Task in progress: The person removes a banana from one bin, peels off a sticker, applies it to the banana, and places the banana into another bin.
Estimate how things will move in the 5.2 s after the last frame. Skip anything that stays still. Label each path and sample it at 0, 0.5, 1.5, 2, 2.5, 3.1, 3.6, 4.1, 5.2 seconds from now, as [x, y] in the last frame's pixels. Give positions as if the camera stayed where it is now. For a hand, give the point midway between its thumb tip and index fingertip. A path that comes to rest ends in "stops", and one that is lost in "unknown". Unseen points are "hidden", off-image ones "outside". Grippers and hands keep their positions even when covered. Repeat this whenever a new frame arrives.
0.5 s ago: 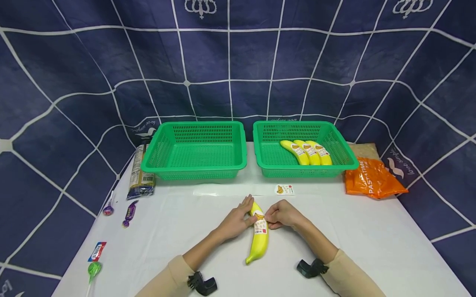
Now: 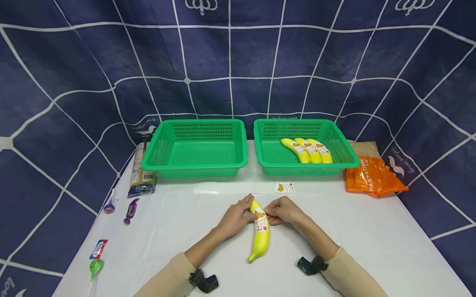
yellow banana with sticker: [262, 231] [262, 231] [266, 230] [267, 229] [267, 229] [267, 228] [268, 231] [270, 229] [295, 141]
left hand: [254, 208] [255, 209] [253, 209] [253, 208] [254, 204] [263, 155] [265, 150] stops
right hand: [262, 215] [261, 217] [263, 217] [260, 221] [260, 223] [261, 226] [260, 230] [264, 224] [291, 139]

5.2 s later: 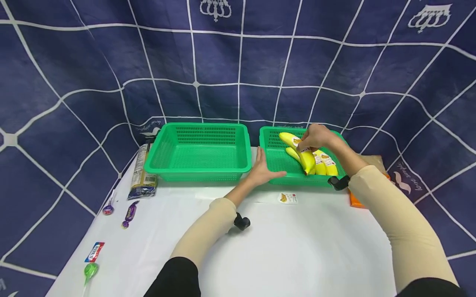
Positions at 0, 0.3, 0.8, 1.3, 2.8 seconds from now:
yellow banana with sticker: [302, 151] [299, 148] [292, 151] [293, 157] [291, 158]
right hand: [299, 149] [294, 146] [290, 150] [291, 155] [294, 158]

